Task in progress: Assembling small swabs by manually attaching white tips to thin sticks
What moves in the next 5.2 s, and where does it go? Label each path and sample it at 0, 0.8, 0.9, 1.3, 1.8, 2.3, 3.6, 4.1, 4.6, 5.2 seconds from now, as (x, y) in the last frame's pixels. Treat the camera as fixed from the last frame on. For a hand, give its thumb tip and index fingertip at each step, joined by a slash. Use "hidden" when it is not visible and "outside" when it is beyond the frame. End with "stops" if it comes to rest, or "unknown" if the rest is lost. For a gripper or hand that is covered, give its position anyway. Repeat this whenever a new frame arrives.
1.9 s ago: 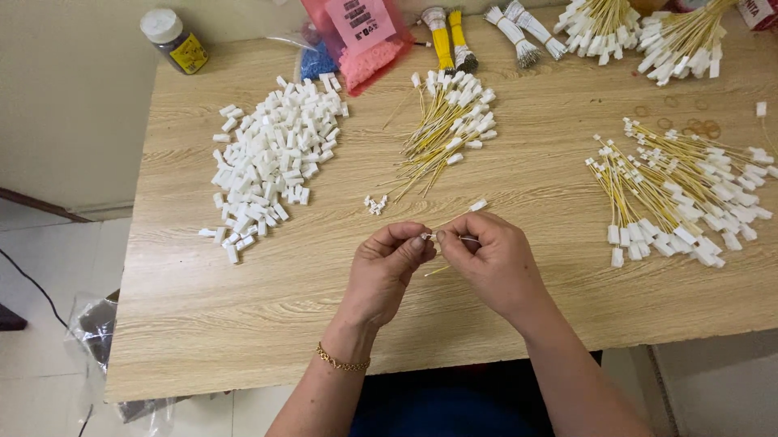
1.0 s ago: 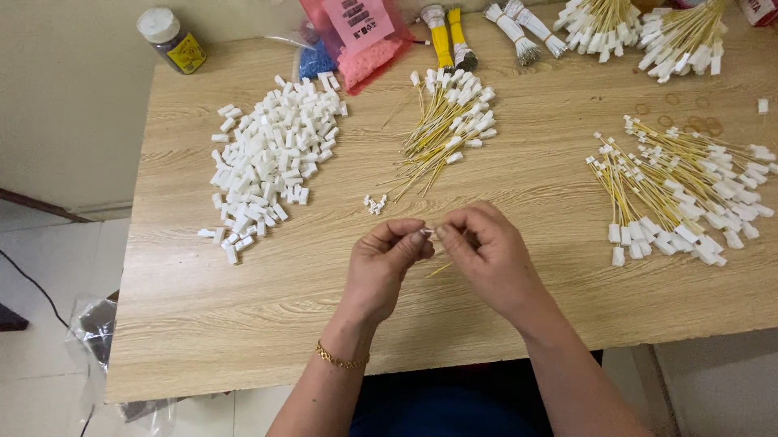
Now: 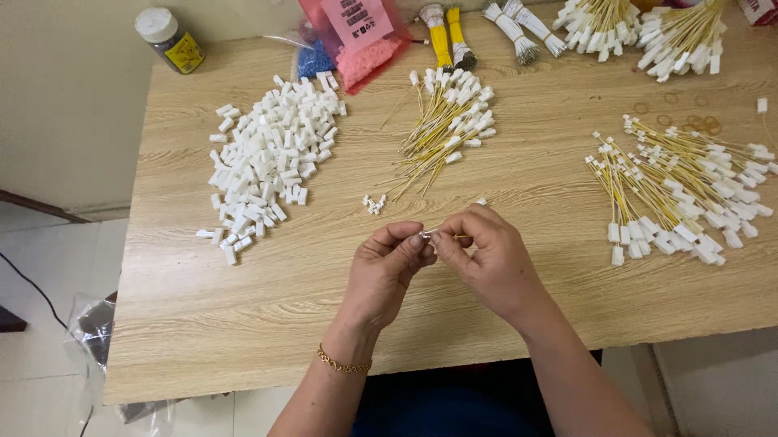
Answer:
yellow and white stick pair with white head: (457, 235) (460, 236) (461, 236) (462, 238) (437, 247) (437, 247) (437, 247) hidden hidden hidden
yellow and white stick pair with white head: hidden hidden hidden hidden hidden hidden (457, 213) (442, 245) (433, 266) (443, 254)
small bunch of white-headed yellow sticks: hidden hidden hidden hidden hidden (438, 157) (450, 195) stops
left hand: (418, 238)/(420, 229) (419, 239)/(421, 230) (420, 239)/(422, 230) (425, 240)/(425, 232) (406, 238)/(407, 230) (398, 239)/(397, 228) (410, 222)/(413, 224) (432, 249)/(430, 251) (425, 274)/(421, 276) (419, 268)/(414, 262)
right hand: (433, 240)/(439, 244) (439, 235)/(445, 244) (440, 235)/(445, 245) (437, 236)/(444, 247) (445, 198)/(452, 197) (449, 174)/(453, 164) (495, 216)/(503, 205) (443, 248)/(436, 248) (430, 271)/(430, 272) (433, 250)/(433, 255)

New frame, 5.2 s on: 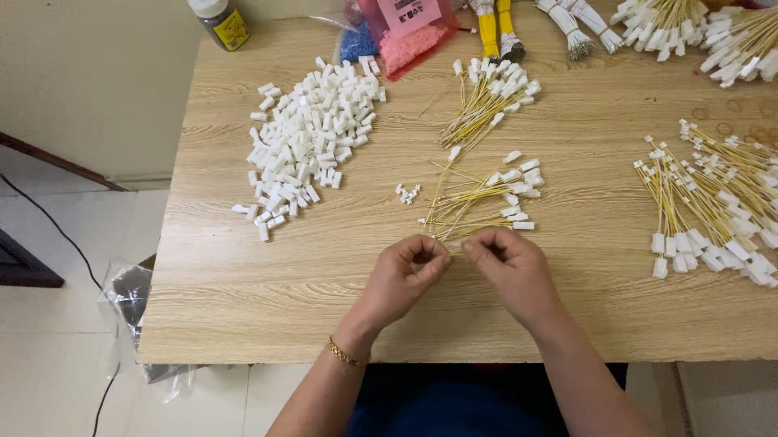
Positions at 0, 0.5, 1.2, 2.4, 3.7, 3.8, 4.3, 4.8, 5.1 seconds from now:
yellow and white stick pair with white head: (477, 249) (508, 235) (496, 232) (493, 240) (495, 241) (495, 241) (494, 243) (500, 240) (490, 246)
tiny white tip: hidden hidden (455, 217) (457, 227) (454, 228) (455, 228) (458, 231) (446, 233) hidden
left hand: (451, 261)/(446, 254) (420, 184)/(414, 183) (447, 213)/(457, 204) (445, 218)/(457, 230) (446, 219)/(446, 218) (447, 218)/(446, 217) (450, 219)/(448, 218) (439, 220)/(438, 219) (438, 186)/(427, 184)
right hand: (467, 244)/(467, 248) (484, 226)/(483, 227) (477, 230)/(478, 228) (481, 234)/(481, 233) (475, 235)/(478, 235) (477, 234)/(480, 237) (479, 230)/(484, 238) (454, 236)/(459, 240) (449, 250)/(455, 248)

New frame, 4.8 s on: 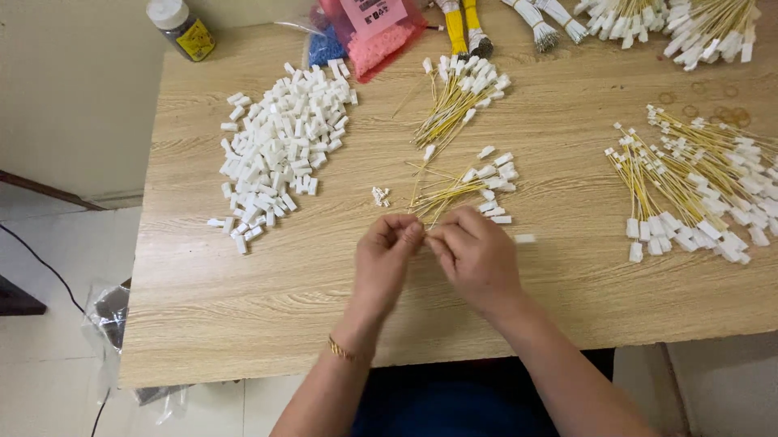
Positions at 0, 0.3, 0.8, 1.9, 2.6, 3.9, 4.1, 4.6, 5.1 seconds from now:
yellow and white stick pair with white head: hidden hidden hidden (472, 227) (460, 245) (480, 233) (477, 234) (476, 240) (477, 241)
left hand: (416, 222)/(415, 221) (415, 187)/(404, 186) (418, 184)/(401, 186) (454, 244)/(461, 242) (437, 247)/(435, 249) (408, 200)/(410, 197) (422, 222)/(428, 216) (429, 231)/(439, 221) (430, 232)/(440, 225)
right hand: (431, 237)/(436, 241) (429, 251)/(435, 248) (441, 226)/(445, 223) (482, 205)/(484, 199) (450, 241)/(446, 234) (455, 227)/(453, 227) (454, 234)/(454, 231) (453, 239)/(458, 238) (453, 238)/(457, 241)

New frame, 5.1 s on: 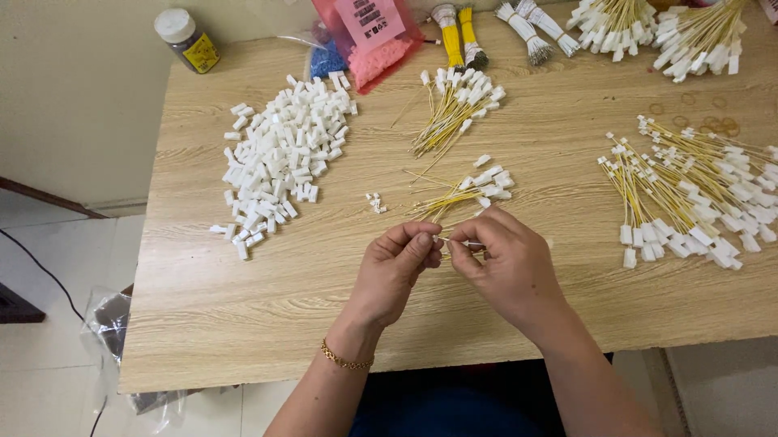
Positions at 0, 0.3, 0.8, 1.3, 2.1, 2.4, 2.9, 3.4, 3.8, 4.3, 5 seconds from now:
yellow and white stick pair with white head: (473, 244) (474, 247) (472, 246) (464, 244) (477, 242) (480, 240) (479, 247) (458, 256) stops
yellow and white stick pair with white head: hidden hidden hidden hidden hidden hidden hidden hidden (449, 187) (460, 176) (465, 230)
left hand: (428, 236)/(438, 229) (430, 235)/(439, 230) (434, 236)/(441, 232) (420, 227)/(431, 223) (427, 233)/(435, 226) (428, 233)/(436, 227) (430, 236)/(437, 231) (416, 252)/(417, 248) (405, 256)/(407, 249) (421, 212)/(408, 180) (465, 228)/(468, 226)
right hand: (450, 241)/(454, 244) (451, 241)/(453, 245) (447, 241)/(451, 243) (444, 241)/(440, 239) (450, 233)/(453, 238) (451, 233)/(455, 240) (439, 235)/(445, 240) (478, 197)/(477, 192) (478, 173)/(473, 163) (481, 171)/(482, 165) (474, 230)/(472, 222)

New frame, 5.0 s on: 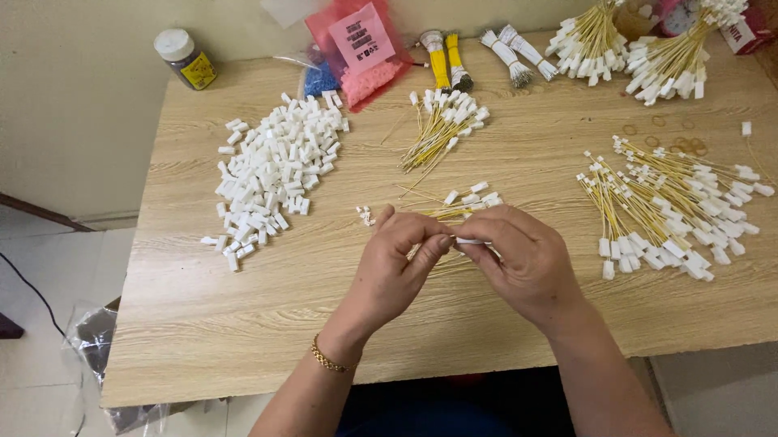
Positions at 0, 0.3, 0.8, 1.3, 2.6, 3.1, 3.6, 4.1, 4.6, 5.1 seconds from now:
yellow and white stick pair with white head: (450, 240) (463, 226) (445, 249) (450, 253) (457, 254) (460, 256) (462, 257) (457, 257) (451, 257) (443, 255)
left hand: (449, 238)/(453, 237) (403, 240)/(408, 243) (416, 259)/(419, 262) (371, 232)/(368, 220) (411, 245)/(420, 234) (413, 249)/(421, 241) (416, 251)/(424, 242) (413, 252)/(422, 241) (415, 252)/(420, 246) (403, 242)/(410, 237)
right hand: (458, 241)/(456, 232) (504, 222)/(512, 214) (429, 257)/(421, 249) (427, 254)/(427, 254) (437, 249)/(441, 253) (437, 249)/(441, 255) (434, 248)/(438, 256) (428, 249)/(433, 255) (425, 251)/(430, 256) (420, 250)/(416, 253)

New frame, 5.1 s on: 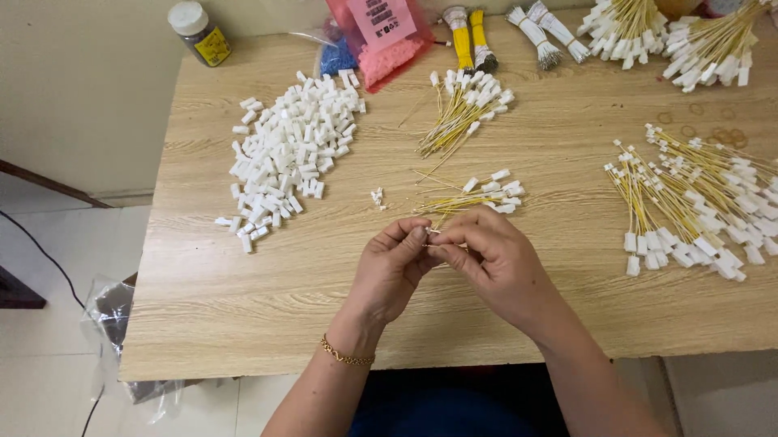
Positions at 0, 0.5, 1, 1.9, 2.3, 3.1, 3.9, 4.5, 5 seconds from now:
yellow and white stick pair with white head: (462, 244) (480, 243) (489, 242) (463, 250) (465, 257) hidden hidden hidden hidden
yellow and white stick pair with white head: hidden hidden hidden hidden (472, 198) (473, 208) (447, 249) (469, 238) (475, 244)
left hand: (420, 229)/(427, 224) (424, 235)/(429, 230) (427, 240)/(433, 233) (420, 250)/(425, 246) (415, 256)/(417, 248) (476, 216)/(470, 198) (429, 256)/(432, 259) (388, 209)/(385, 208) (415, 221)/(425, 217)
right hand: (440, 239)/(435, 242) (449, 237)/(454, 247) (450, 236)/(457, 250) (448, 238)/(450, 239) (514, 199)/(509, 186) (493, 209)/(488, 203) (445, 247)/(440, 250) (445, 237)/(446, 237) (450, 237)/(452, 239)

